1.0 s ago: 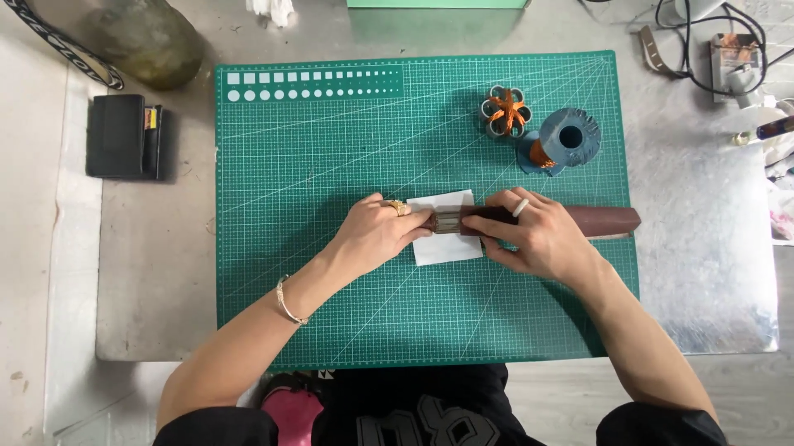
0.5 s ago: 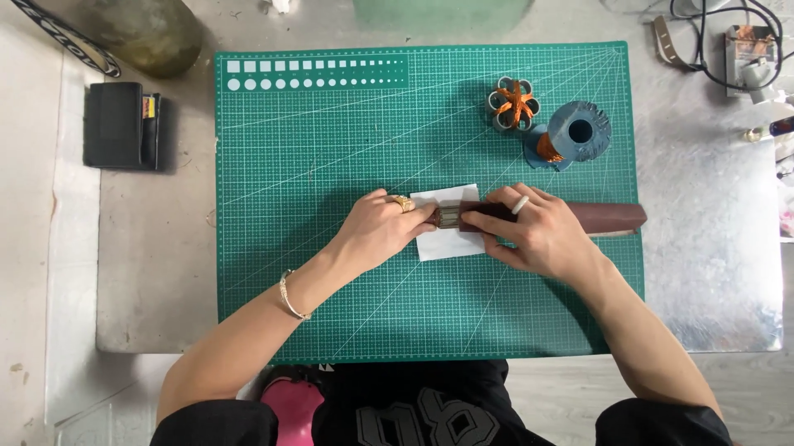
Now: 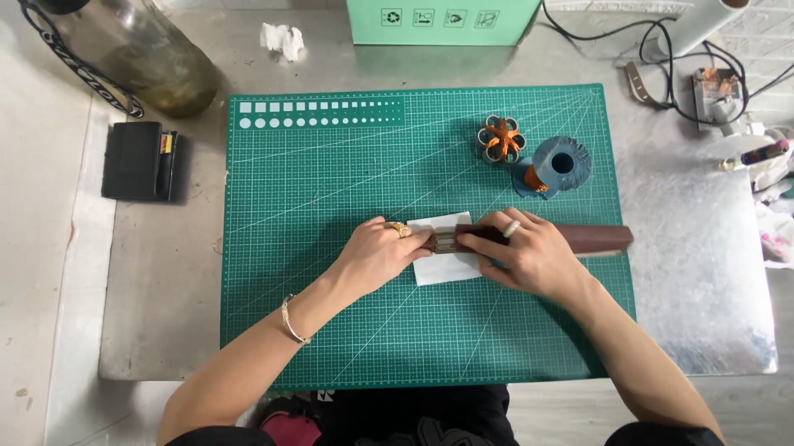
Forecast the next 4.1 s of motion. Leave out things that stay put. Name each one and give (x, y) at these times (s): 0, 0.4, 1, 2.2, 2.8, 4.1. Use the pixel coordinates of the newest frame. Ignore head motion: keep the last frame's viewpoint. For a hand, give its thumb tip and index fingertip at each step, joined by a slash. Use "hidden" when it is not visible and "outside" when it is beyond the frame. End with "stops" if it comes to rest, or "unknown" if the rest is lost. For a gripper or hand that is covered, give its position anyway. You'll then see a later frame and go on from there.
right hand: (477, 253)/(464, 242) (482, 251)/(470, 242) (479, 250)/(465, 243) (486, 253)/(473, 242) (494, 244)/(479, 228) (486, 259)/(470, 251)

